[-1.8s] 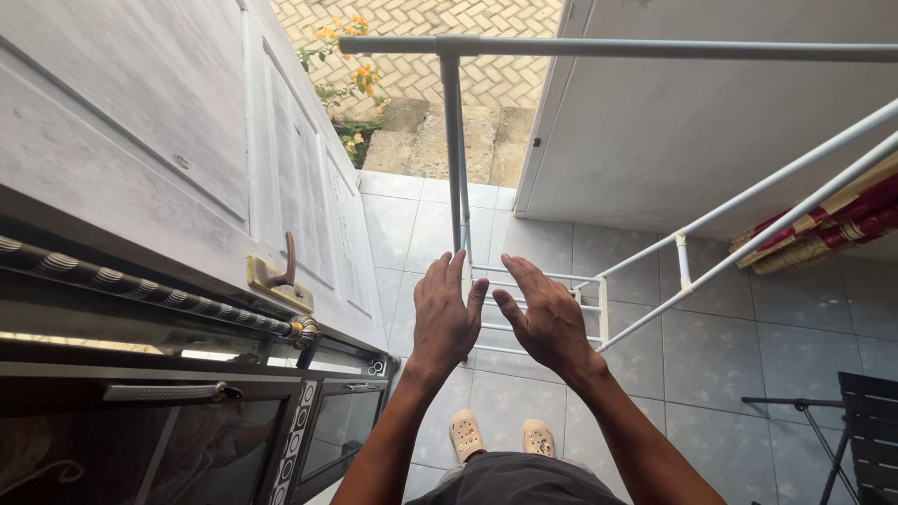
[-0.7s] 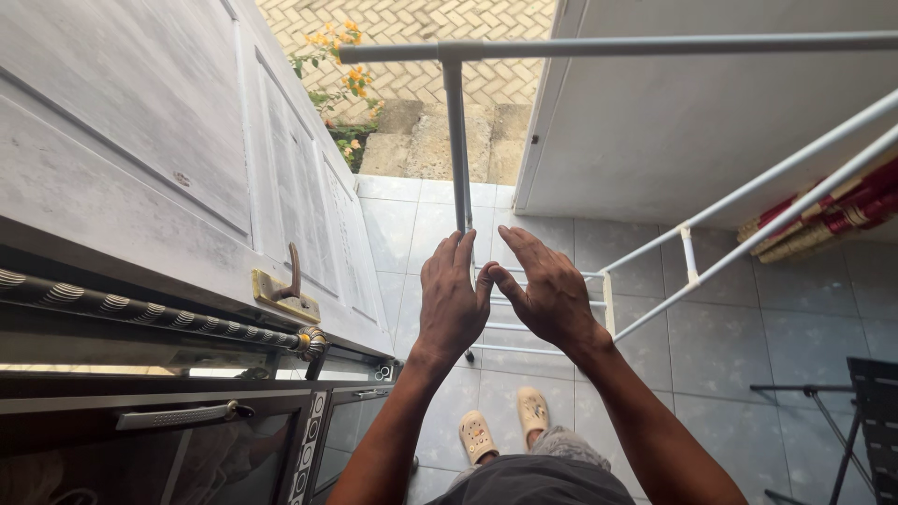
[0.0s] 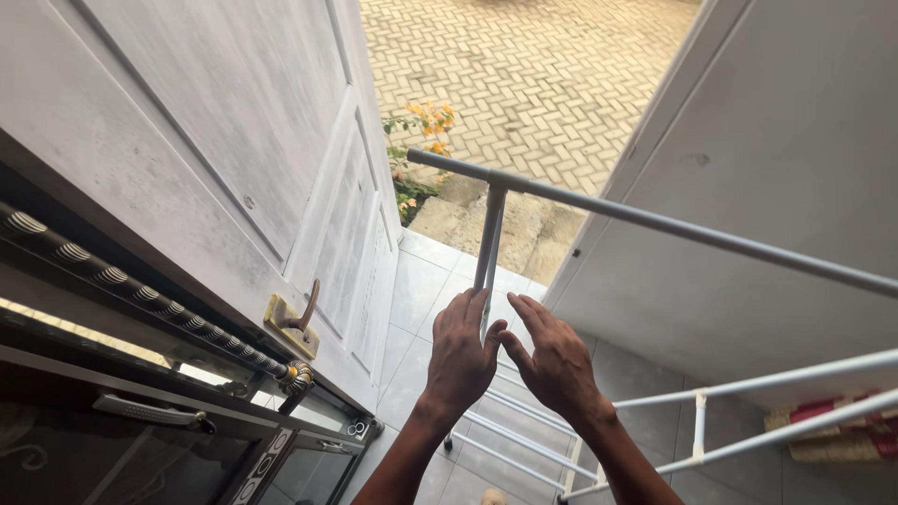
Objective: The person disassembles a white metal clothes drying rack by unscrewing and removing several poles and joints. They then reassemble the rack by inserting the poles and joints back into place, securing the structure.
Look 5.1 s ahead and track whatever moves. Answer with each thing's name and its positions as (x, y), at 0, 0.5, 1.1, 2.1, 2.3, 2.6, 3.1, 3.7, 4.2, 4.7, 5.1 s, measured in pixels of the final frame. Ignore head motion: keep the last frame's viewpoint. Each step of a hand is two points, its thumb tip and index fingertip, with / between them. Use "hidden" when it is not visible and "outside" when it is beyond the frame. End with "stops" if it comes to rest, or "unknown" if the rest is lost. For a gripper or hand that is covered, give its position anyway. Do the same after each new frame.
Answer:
white metal clothes drying rack: (603, 386) (603, 386) (550, 351) (545, 354) (546, 357) (545, 359) (547, 346) (543, 349) (544, 345) (545, 350) (535, 340)
short white tube with end cap: (446, 164) (446, 164) (458, 166) (457, 167) (457, 169) (460, 166) (461, 167) (457, 172) (450, 165) (463, 182) (475, 196)
left hand: (504, 321)/(484, 290) (472, 231)/(452, 198) (461, 152)/(462, 130) (460, 155)/(457, 133) (468, 159)/(456, 149) (464, 152)/(466, 145) (462, 154)/(453, 163) (462, 159)/(461, 154) (457, 158)/(443, 141) (442, 173)/(437, 144) (471, 178)/(467, 149)
right hand: (500, 335)/(514, 295) (472, 251)/(485, 210) (470, 167)/(488, 136) (474, 157)/(486, 144) (474, 159)/(484, 147) (473, 159)/(484, 145) (469, 158)/(480, 142) (466, 156)/(471, 141) (466, 155)/(470, 141) (460, 155)/(463, 141) (463, 150)/(474, 114)

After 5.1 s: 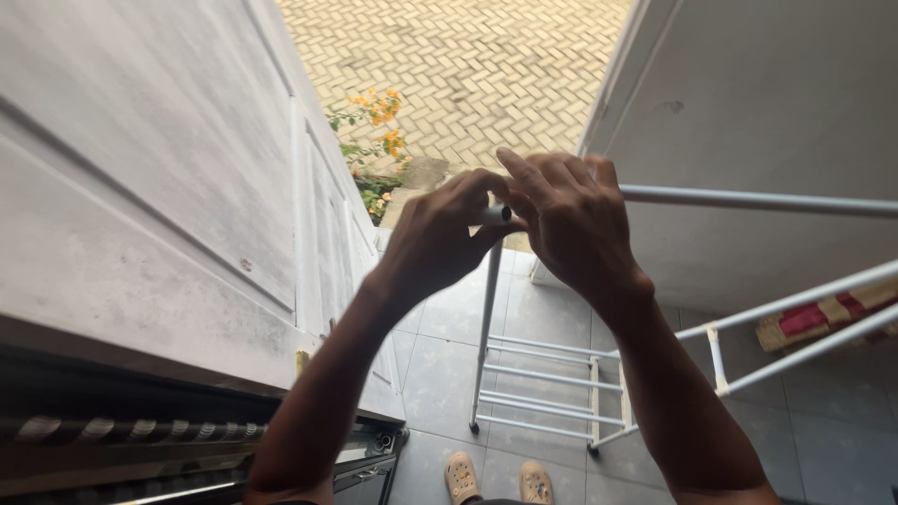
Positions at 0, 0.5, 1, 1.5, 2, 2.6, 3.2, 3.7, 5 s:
white metal clothes drying rack: (596, 351) (555, 339) (555, 339) (846, 405) (811, 376) (837, 349) (845, 339) (859, 338) (862, 348)
short white tube with end cap: (485, 216) (592, 264) outside outside outside outside outside outside outside
left hand: (520, 228)/(506, 197) (627, 273)/(611, 261) outside outside outside outside outside outside outside
right hand: (500, 198)/(503, 153) (631, 232)/(639, 201) outside outside outside outside outside outside outside

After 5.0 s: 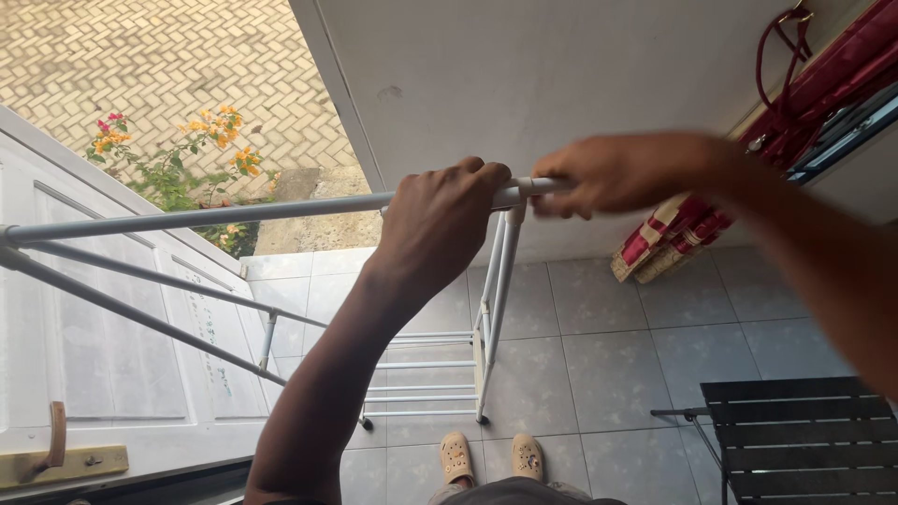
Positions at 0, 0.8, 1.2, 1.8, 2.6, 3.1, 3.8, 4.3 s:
white metal clothes drying rack: (418, 334) (414, 324) (416, 324) (393, 339) (393, 339) (459, 364) (376, 357) (418, 366)
short white tube with end cap: (470, 202) (460, 205) (441, 221) (489, 266) (650, 255) (535, 286) (536, 281) hidden
short white tube with end cap: (578, 182) (587, 191) (589, 194) (598, 202) (598, 202) (613, 208) (601, 201) (598, 197)
left hand: (486, 185)/(493, 185) (471, 188)/(487, 194) (472, 206)/(479, 195) (527, 275)/(512, 255) (585, 222)/(576, 147) (641, 230)/(614, 237) (643, 221)/(624, 222) (624, 165)/(617, 181)
right hand: (540, 213)/(561, 213) (537, 217)/(567, 204) (563, 202)/(571, 216) (641, 132)/(615, 126) (603, 277)/(605, 276) (508, 292)/(496, 299) (507, 294)/(505, 299) (510, 289)/(502, 278)

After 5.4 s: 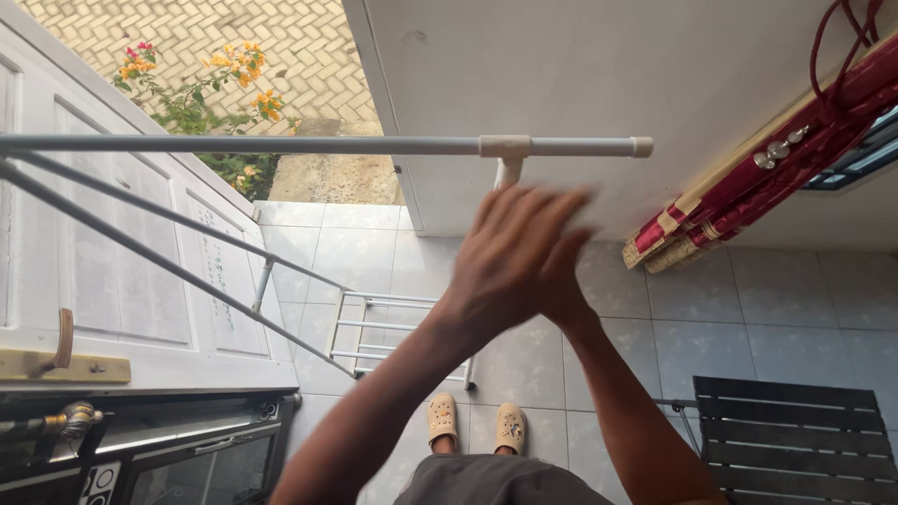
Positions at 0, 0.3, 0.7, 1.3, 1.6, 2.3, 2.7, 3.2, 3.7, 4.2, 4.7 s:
white metal clothes drying rack: (393, 297) (393, 293) (393, 293) (394, 278) (401, 272) (403, 274) (405, 277) (406, 277) (409, 277) (413, 271) (405, 272)
short white tube with end cap: hidden (544, 262) (426, 175) (434, 159) (434, 158) (428, 156) (423, 160) (427, 161) (432, 165) (433, 165) (412, 160)
short white tube with end cap: (592, 146) (592, 146) (592, 146) (582, 152) (580, 153) (574, 153) (571, 158) (577, 155) (580, 164) (576, 164) (597, 153)
left hand: (586, 237)/(581, 182) (554, 292)/(545, 240) (426, 200)/(432, 162) (455, 156)/(440, 152) (452, 159)/(441, 152) (451, 156)/(440, 150) (450, 158)/(439, 150) (452, 158)/(444, 150) (457, 162)/(448, 156) (455, 164)/(451, 156) (440, 163)/(434, 152)
right hand: (514, 252)/(513, 225) (521, 277)/(523, 261) (565, 175)/(557, 115) (524, 166)/(546, 183) (528, 177)/(552, 162) (545, 162)/(530, 154) (530, 162)/(540, 181) (524, 162)/(532, 135) (534, 174)/(529, 175) (528, 188)/(538, 160) (563, 170)/(580, 148)

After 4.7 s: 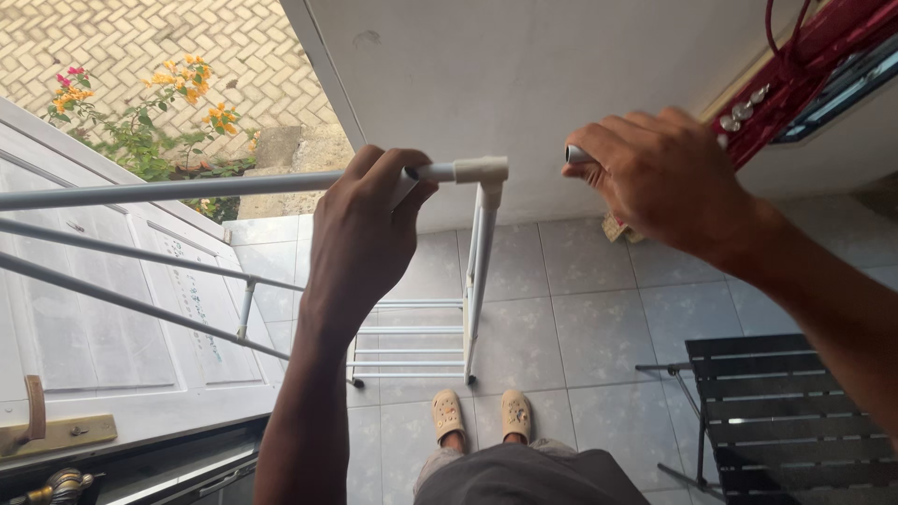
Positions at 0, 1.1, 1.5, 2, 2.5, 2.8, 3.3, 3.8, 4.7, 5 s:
white metal clothes drying rack: (407, 302) (505, 458) stops
short white tube with end cap: (403, 185) (733, 475) outside outside (842, 463) (839, 431) (844, 430) (848, 433) (847, 432) (876, 426)
short white tube with end cap: (596, 154) (719, 476) outside outside (822, 468) (822, 441) (827, 430) (832, 433) (833, 433) (877, 434)
left hand: (433, 185)/(425, 173) (731, 463)/(729, 464) outside outside (813, 469)/(810, 452) (811, 433)/(814, 423) (816, 434)/(819, 420) (819, 436)/(825, 427) (812, 433)/(821, 418) (851, 462)/(845, 447)
right hand: (563, 176)/(578, 151) (711, 467)/(716, 457) outside outside (808, 465)/(800, 461) (813, 438)/(818, 441) (816, 427)/(822, 434) (820, 431)/(824, 436) (819, 435)/(821, 441) (862, 473)/(853, 470)

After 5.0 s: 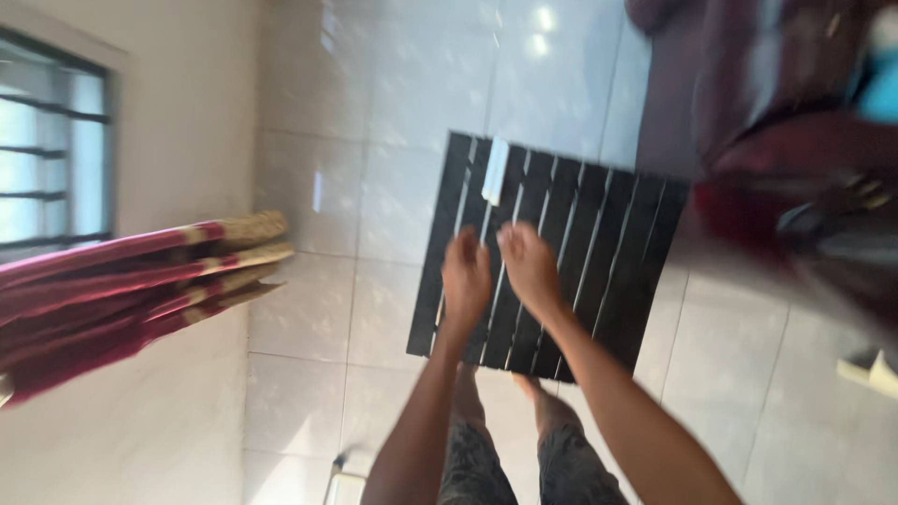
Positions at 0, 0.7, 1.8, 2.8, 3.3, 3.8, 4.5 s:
white metal clothes drying rack: (344, 484) (344, 484) (344, 484) outside outside outside outside
left hand: (482, 244)/(469, 228) outside outside outside outside outside outside
right hand: (501, 237)/(503, 231) outside outside outside outside outside unknown

